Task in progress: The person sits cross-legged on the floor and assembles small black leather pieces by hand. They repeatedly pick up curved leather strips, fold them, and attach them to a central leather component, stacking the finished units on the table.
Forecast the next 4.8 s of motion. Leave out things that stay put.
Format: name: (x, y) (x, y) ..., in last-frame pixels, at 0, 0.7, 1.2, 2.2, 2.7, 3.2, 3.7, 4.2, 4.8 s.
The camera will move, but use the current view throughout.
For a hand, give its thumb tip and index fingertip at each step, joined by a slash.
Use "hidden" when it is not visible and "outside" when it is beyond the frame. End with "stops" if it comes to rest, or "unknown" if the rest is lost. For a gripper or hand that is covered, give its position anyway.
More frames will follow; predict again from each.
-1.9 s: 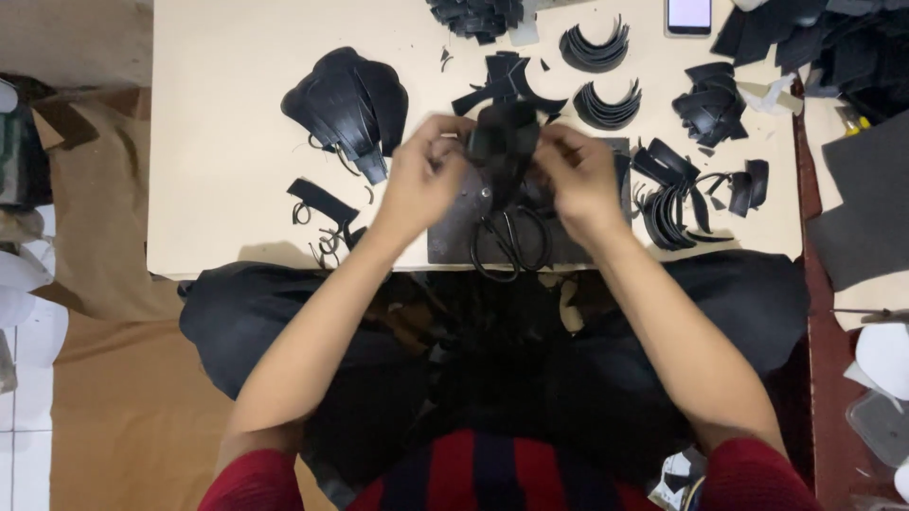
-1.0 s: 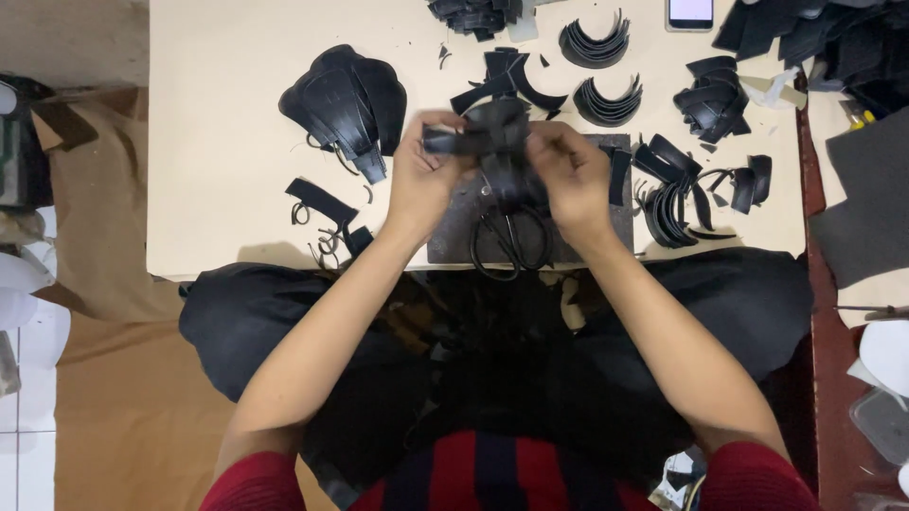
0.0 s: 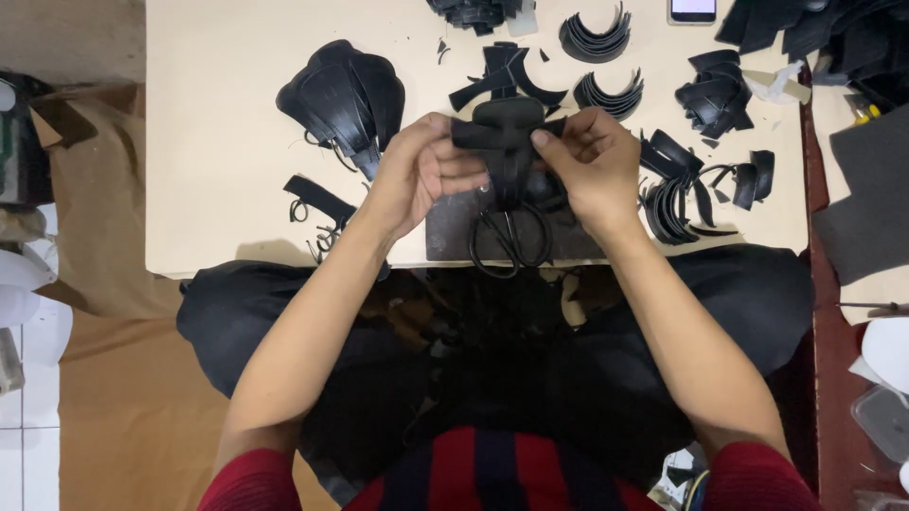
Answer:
black leather tapered centerpiece with cross strap: (508, 143) (497, 156) (488, 176) (500, 154) (494, 150) (494, 153) (493, 159) (505, 170) (519, 182)
left hand: (445, 123)/(469, 130) (475, 137)/(469, 135) (475, 153)/(479, 149) (491, 172)/(479, 145) (476, 145)/(463, 144) (482, 133)/(460, 120) (483, 142)/(474, 138) (501, 155)/(497, 149) (482, 161)/(479, 177)
right hand: (542, 134)/(557, 136) (524, 151)/(533, 152) (512, 163)/(518, 164) (528, 141)/(534, 122) (527, 145)/(536, 139) (526, 144)/(535, 137) (510, 163)/(525, 132) (509, 153)/(517, 134) (541, 166)/(543, 151)

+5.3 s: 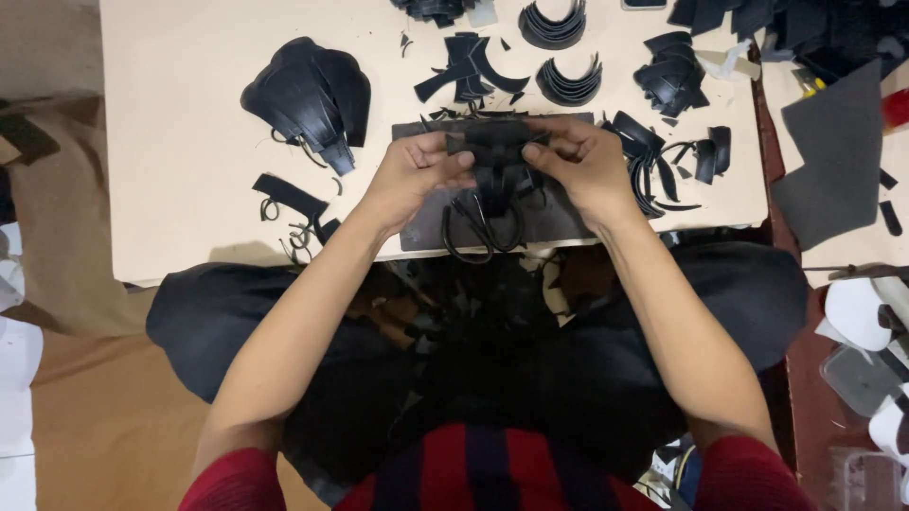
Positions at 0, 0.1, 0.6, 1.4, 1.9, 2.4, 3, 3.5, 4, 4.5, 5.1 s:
black leather tapered centerpiece with cross strap: (496, 156) (496, 153) (478, 159) (458, 134) (472, 139) (411, 113) (415, 108) (431, 110) (428, 109) (444, 122) (451, 130)
curved black leather strip: hidden hidden hidden hidden hidden hidden hidden (538, 128) (490, 135) (481, 150) (491, 138)
left hand: (479, 156)/(478, 151) (474, 154)/(475, 146) (480, 163)/(467, 141) (445, 132)/(419, 145) (451, 149)/(465, 137) (410, 124)/(393, 109) (416, 113)/(426, 122) (425, 134)/(424, 133) (448, 128)/(448, 124) (438, 152)/(437, 160) (444, 155)/(443, 155)
right hand: (531, 149)/(533, 127) (533, 141)/(531, 126) (486, 163)/(499, 132) (655, 97)/(656, 91) (604, 102)/(603, 100) (646, 29)/(648, 23) (600, 106)/(595, 101) (531, 143)/(545, 121) (462, 143)/(469, 122) (456, 153)/(457, 145) (446, 152)/(457, 149)

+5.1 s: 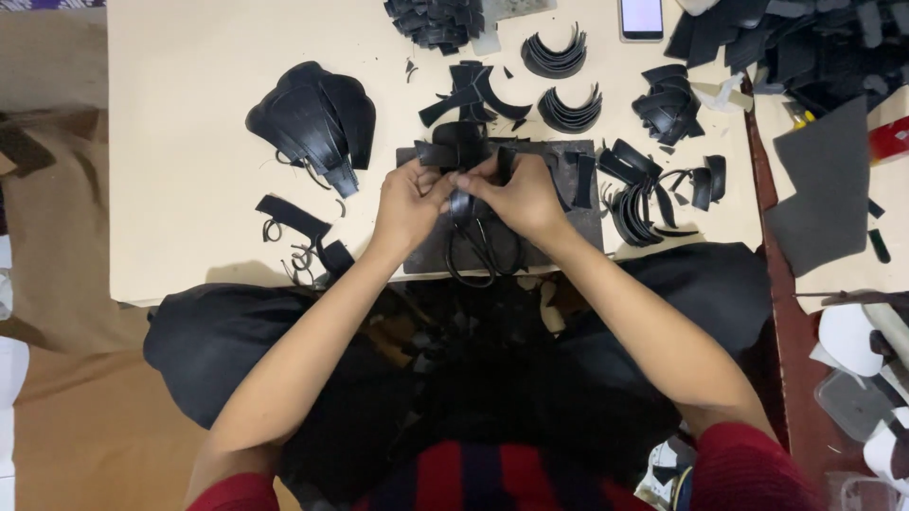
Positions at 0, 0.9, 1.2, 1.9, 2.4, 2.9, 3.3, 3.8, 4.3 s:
black leather tapered centerpiece with cross strap: (459, 158) (448, 146) (447, 144) (455, 150) (453, 151) (455, 146) (454, 145) (456, 146) (447, 143)
left hand: (451, 181)/(449, 181) (454, 170)/(449, 157) (457, 177)/(452, 164) (459, 174)/(454, 163) (460, 174)/(457, 165) (460, 171)/(460, 163) (457, 168)/(453, 161) (457, 171)/(460, 163) (454, 167)/(454, 170)
right hand: (454, 179)/(465, 176) (482, 162)/(480, 147) (468, 164)/(469, 150) (473, 160)/(476, 155) (473, 161)/(473, 162) (477, 154)/(471, 155) (463, 164)/(467, 155) (475, 158)/(479, 151) (459, 174)/(470, 159)

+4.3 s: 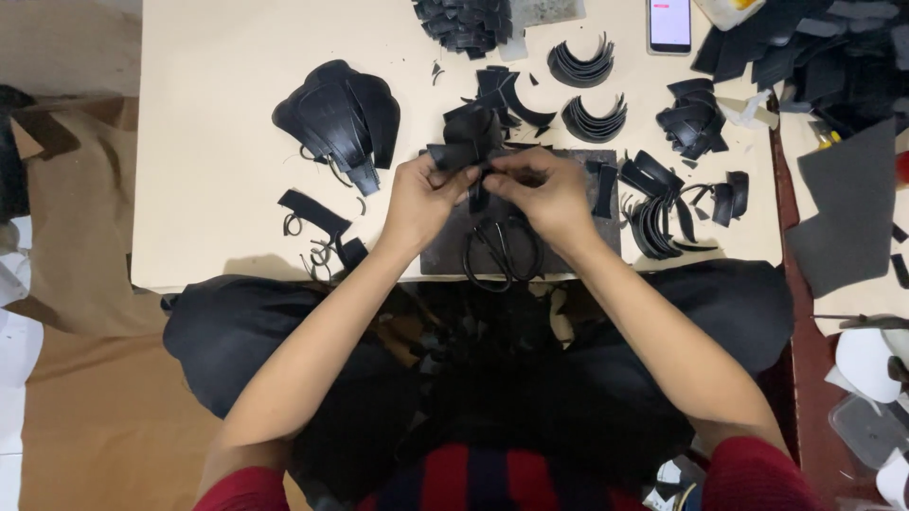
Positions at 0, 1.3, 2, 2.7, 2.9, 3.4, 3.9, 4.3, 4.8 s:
black leather tapered centerpiece with cross strap: (473, 146) (486, 163) (481, 149) (490, 147) (490, 147) (477, 131) (480, 134) (492, 124) (477, 135)
curved black leather strip: (516, 173) (512, 183) (509, 183) (509, 174) (512, 169) (502, 152) (510, 153) (504, 146) (487, 152)
left hand: (479, 170)/(478, 173) (476, 182)/(474, 175) (471, 180)/(459, 164) (475, 169)/(482, 158) (475, 178)/(478, 165) (455, 157)/(463, 154) (462, 164)/(465, 152) (460, 153)/(447, 135) (456, 154)/(449, 174)
right hand: (484, 177)/(494, 163) (500, 174)/(501, 176) (480, 178)/(490, 168) (487, 174)/(492, 166) (488, 178)/(491, 165) (505, 168)/(500, 173) (506, 166)/(504, 163) (507, 153)/(505, 147) (496, 162)/(498, 154)

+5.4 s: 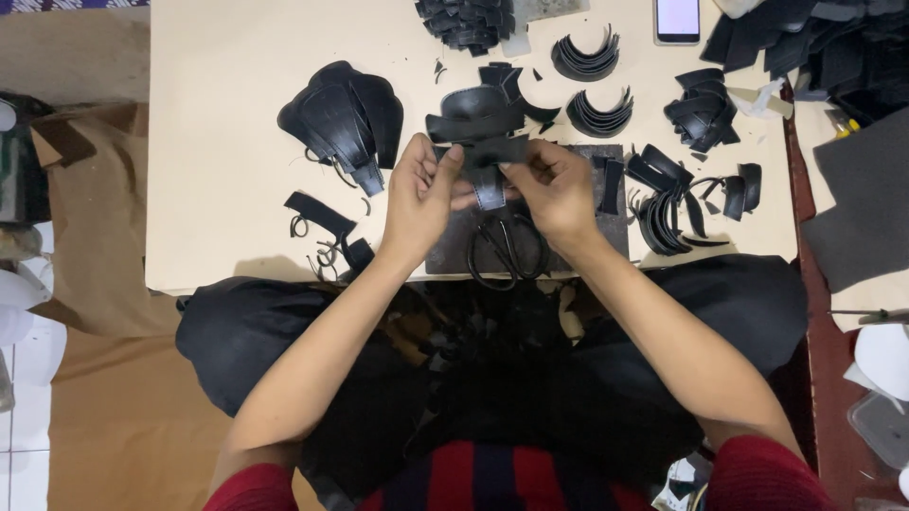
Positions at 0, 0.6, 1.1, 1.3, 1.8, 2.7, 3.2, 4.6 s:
black leather tapered centerpiece with cross strap: (479, 136) (470, 131) (472, 160) (470, 162) (473, 158) (509, 158) (519, 166) (485, 136)
curved black leather strip: (486, 152) (472, 152) (472, 182) (471, 183) (471, 167) (507, 172) (517, 182) (487, 153)
left hand: (456, 149)/(450, 167) (475, 150)/(463, 141) (468, 154)/(467, 167) (466, 153)/(466, 166) (491, 180)/(470, 152) (485, 181)/(486, 171) (508, 191)/(500, 195) (485, 169)/(482, 150)
right hand: (507, 165)/(506, 159) (503, 156)/(508, 146) (495, 172)/(507, 178) (496, 172)/(504, 177) (495, 168)/(506, 161) (513, 178)/(525, 150) (529, 183)/(538, 164) (696, 93)/(692, 68)

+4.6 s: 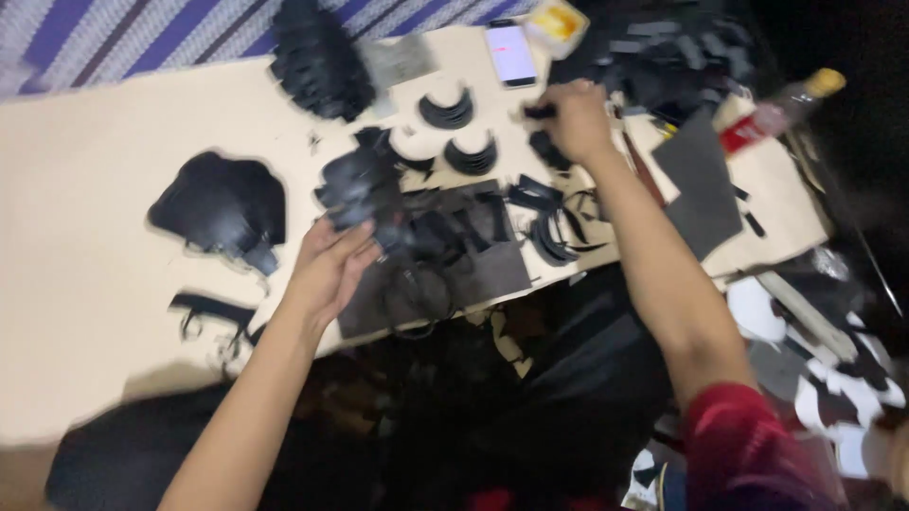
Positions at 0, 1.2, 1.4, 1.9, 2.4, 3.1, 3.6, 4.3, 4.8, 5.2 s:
black leather tapered centerpiece with cross strap: (364, 196) (325, 198) (347, 196) (336, 194) (347, 199) (333, 197) (348, 190) (338, 190) (328, 192) (345, 197)
curved black leather strip: (369, 212) (335, 215) (351, 217) (339, 213) (351, 216) (340, 214) (353, 208) (344, 208) (337, 210) (350, 215)
curved black leather strip: (541, 112) (385, 221) (397, 216) (396, 205) (403, 210) (397, 217) (406, 209) (399, 215) (395, 222) (398, 226)
left hand: (371, 226)/(365, 209) (359, 224)/(358, 231) (359, 229)/(356, 228) (357, 227)/(348, 225) (371, 227)/(368, 230) (364, 224)/(355, 211) (370, 224)/(361, 215) (366, 225)/(364, 209) (363, 223)/(358, 210) (366, 232)/(360, 227)
right hand: (546, 123)/(537, 104) (360, 234)/(377, 228) (369, 234)/(378, 228) (361, 224)/(365, 218) (369, 233)/(376, 224) (366, 234)/(372, 218) (369, 225)/(375, 219) (379, 208)/(378, 199) (366, 219)/(365, 212) (377, 222)/(375, 221)

